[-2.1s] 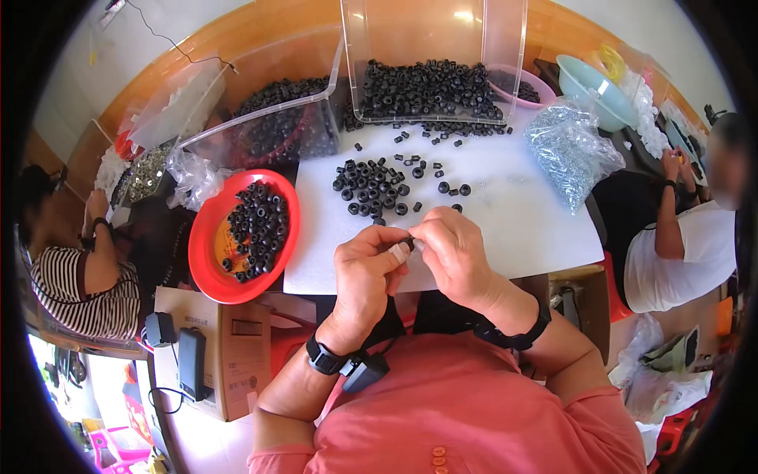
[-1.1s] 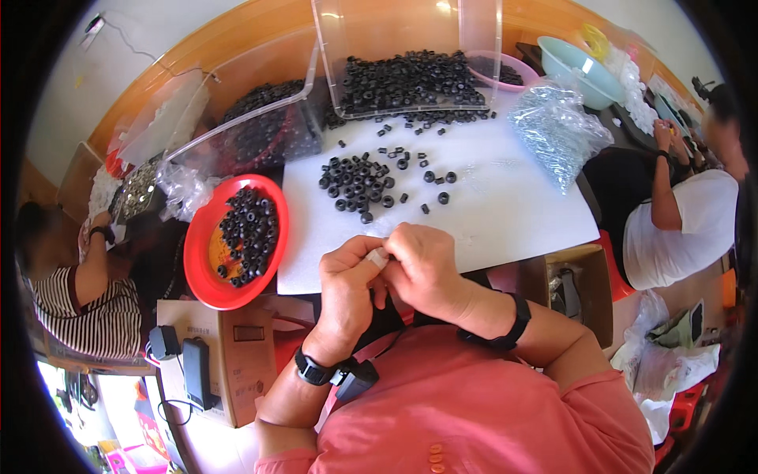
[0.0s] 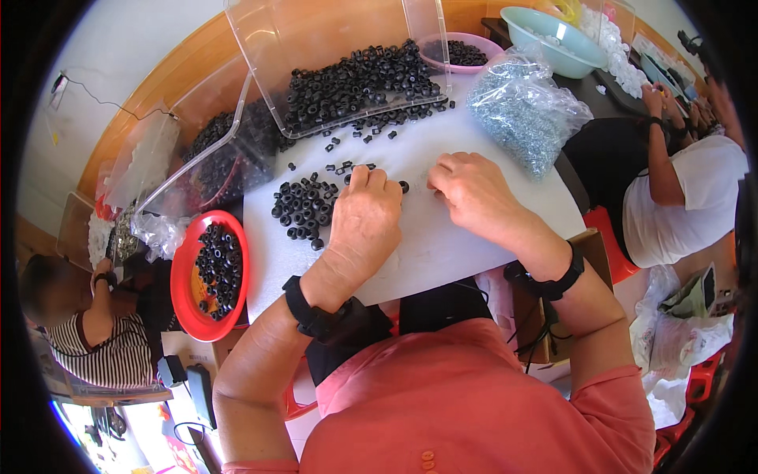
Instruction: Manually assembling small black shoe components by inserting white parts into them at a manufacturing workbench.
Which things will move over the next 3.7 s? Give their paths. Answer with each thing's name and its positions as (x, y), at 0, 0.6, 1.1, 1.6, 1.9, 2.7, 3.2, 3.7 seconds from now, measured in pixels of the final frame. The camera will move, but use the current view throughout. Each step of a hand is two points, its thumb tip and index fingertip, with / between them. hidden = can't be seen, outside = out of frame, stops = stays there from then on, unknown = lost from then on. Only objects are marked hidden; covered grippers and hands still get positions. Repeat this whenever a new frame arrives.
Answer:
black round bead shell: hidden (373, 265) (360, 272) (354, 270) (359, 273) (350, 268) stops
left hand: (388, 209)/(395, 197) (375, 272)/(374, 257) (365, 273)/(367, 262) stops
right hand: (448, 193)/(439, 186) (389, 248)/(383, 244) (370, 257)/(367, 255) (368, 261)/(356, 252) (365, 258)/(349, 253) (356, 248)/(360, 245) stops

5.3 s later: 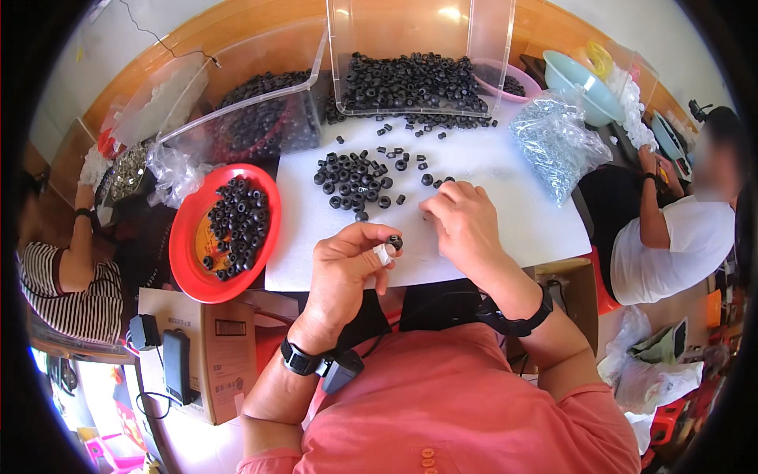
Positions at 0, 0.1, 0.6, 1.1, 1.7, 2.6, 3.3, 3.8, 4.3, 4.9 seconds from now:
black round bead shell: (394, 242) (395, 241) (394, 243) (398, 241) (394, 243) (391, 240) (393, 239) (401, 243) (318, 229) hidden
small black cylinder plug: (425, 216) (426, 215) (426, 216) (403, 227) (395, 237) hidden hidden hidden hidden hidden
left hand: (392, 245)/(396, 236) (390, 245)/(395, 234) (390, 246)/(395, 233) (392, 247)/(397, 235) (390, 243)/(392, 234) (387, 240)/(388, 233) (387, 236)/(390, 228) (398, 242)/(402, 247) (314, 239)/(318, 233) (358, 236)/(367, 219)
right hand: (437, 216)/(431, 212) (437, 214)/(435, 212) (432, 219)/(431, 212) (411, 229)/(412, 220) (406, 234)/(403, 228) (400, 243)/(407, 237) (394, 251)/(396, 239) (402, 249)/(414, 235) (424, 240)/(430, 227) (373, 189)/(370, 186)

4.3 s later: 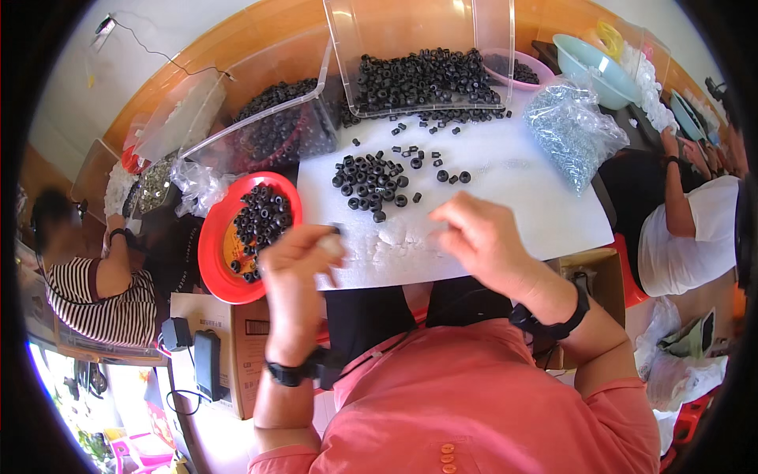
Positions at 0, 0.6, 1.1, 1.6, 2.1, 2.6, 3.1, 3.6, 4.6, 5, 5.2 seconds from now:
black round bead shell: hidden hidden (404, 200) (406, 211) (409, 224) (412, 237) (419, 242) (416, 241) (390, 241) stops
small black cylinder plug: (417, 197) (417, 197) (417, 197) (417, 197) (417, 197) (417, 197) (417, 197) (417, 197) (417, 197) (412, 199) (434, 204)
left hand: (332, 241)/(336, 235) (375, 236)/(382, 219) (372, 240)/(383, 219) (385, 213)/(400, 197) (410, 225)/(419, 211) (399, 246)/(412, 230) (414, 246)/(416, 232) (411, 246)/(414, 234) (383, 243)/(390, 236) (373, 245)/(384, 236) (375, 248)/(384, 238)
right hand: (439, 236)/(444, 224) (389, 189)/(386, 186) (399, 184)/(399, 180) (470, 222)/(467, 215) (466, 220)/(466, 216) (469, 217)/(469, 215) (429, 233)/(428, 227) (427, 234)/(425, 228) (438, 189)/(436, 184) (428, 202)/(423, 198) (444, 207)/(443, 202)

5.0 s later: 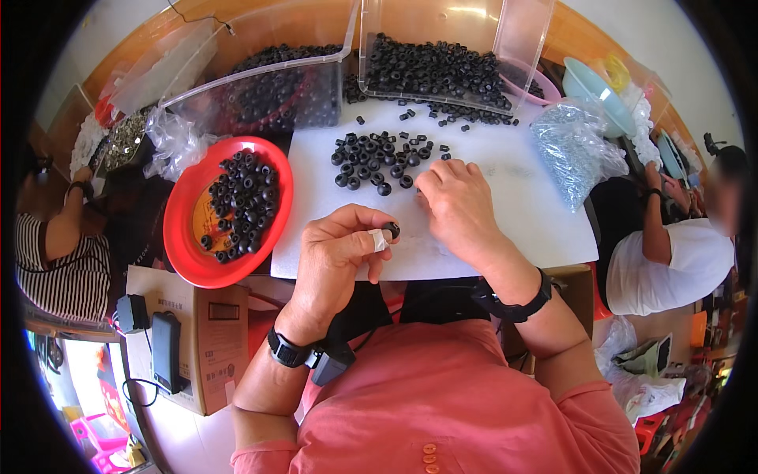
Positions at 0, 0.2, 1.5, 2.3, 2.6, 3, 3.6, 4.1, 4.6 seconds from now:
black round bead shell: (391, 230) (389, 234) (416, 222) (416, 226) (416, 220) (418, 224) (416, 228) (412, 225) (413, 221)
small black cylinder plug: (419, 190) (444, 199) (464, 209) (440, 212) (427, 213) (427, 218) (426, 224) (424, 219) (425, 215)
left hand: (377, 234)/(389, 225) (379, 238)/(389, 227) (412, 224)/(419, 212) (410, 225)/(415, 214) (409, 223)/(415, 212) (412, 223)/(416, 214) (412, 229)/(413, 219) (408, 229)/(413, 219) (408, 224)/(412, 214)
right hand: (430, 195)/(426, 190) (448, 203)/(448, 198) (462, 213)/(465, 208) (423, 210)/(428, 209) (430, 207)/(434, 203) (429, 211)/(433, 210) (428, 223)/(430, 220) (426, 219)/(424, 216) (426, 216)/(420, 212)

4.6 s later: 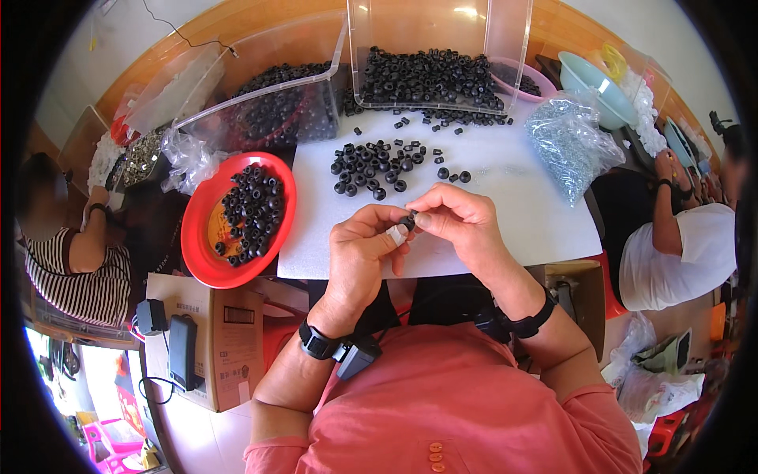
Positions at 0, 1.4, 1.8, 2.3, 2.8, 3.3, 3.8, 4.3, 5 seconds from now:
left hand: (402, 225)/(406, 216) (399, 219)/(402, 214) (399, 215)/(405, 209) (403, 225)/(411, 233) (393, 232)/(399, 237) (308, 205)/(306, 173) (489, 232)/(494, 175) (434, 258)/(451, 208) (442, 186)/(453, 181)
right hand: (418, 217)/(412, 214) (412, 233)/(419, 226) (410, 222)/(419, 213) (406, 234)/(420, 221) (399, 248)/(412, 233) (505, 187)/(506, 176) (498, 192)/(501, 166) (496, 201)/(492, 181) (496, 202)/(495, 189)

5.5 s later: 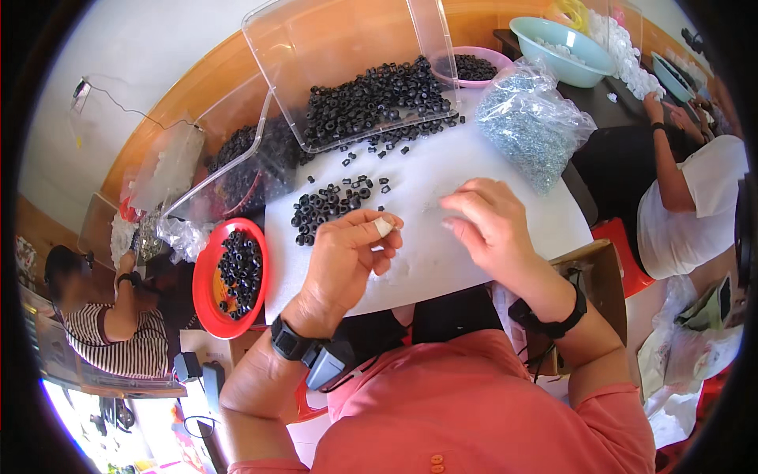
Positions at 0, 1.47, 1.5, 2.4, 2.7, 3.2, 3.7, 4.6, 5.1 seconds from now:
black round bead shell: hidden (397, 259) (395, 260) (367, 263) (348, 257) (337, 261) (336, 264) (352, 257) (360, 261)
small black cylinder plug: hidden (379, 209) (379, 209) (379, 209) (394, 204) (396, 212) (399, 221) (403, 225) (405, 227)
left hand: (386, 219)/(398, 224) (392, 259)/(396, 253) (390, 260)/(394, 253) (354, 263)/(362, 256) (333, 263)/(346, 249) (322, 266)/(337, 251) (328, 269)/(340, 253) (343, 263)/(355, 248) (350, 267)/(361, 251)
right hand: (452, 222)/(449, 207) (407, 247)/(407, 246) (406, 248)/(405, 247) (388, 224)/(386, 221) (403, 201)/(401, 200) (406, 223)/(406, 216) (412, 226)/(404, 220) (412, 225)/(403, 222) (419, 226)/(406, 223)

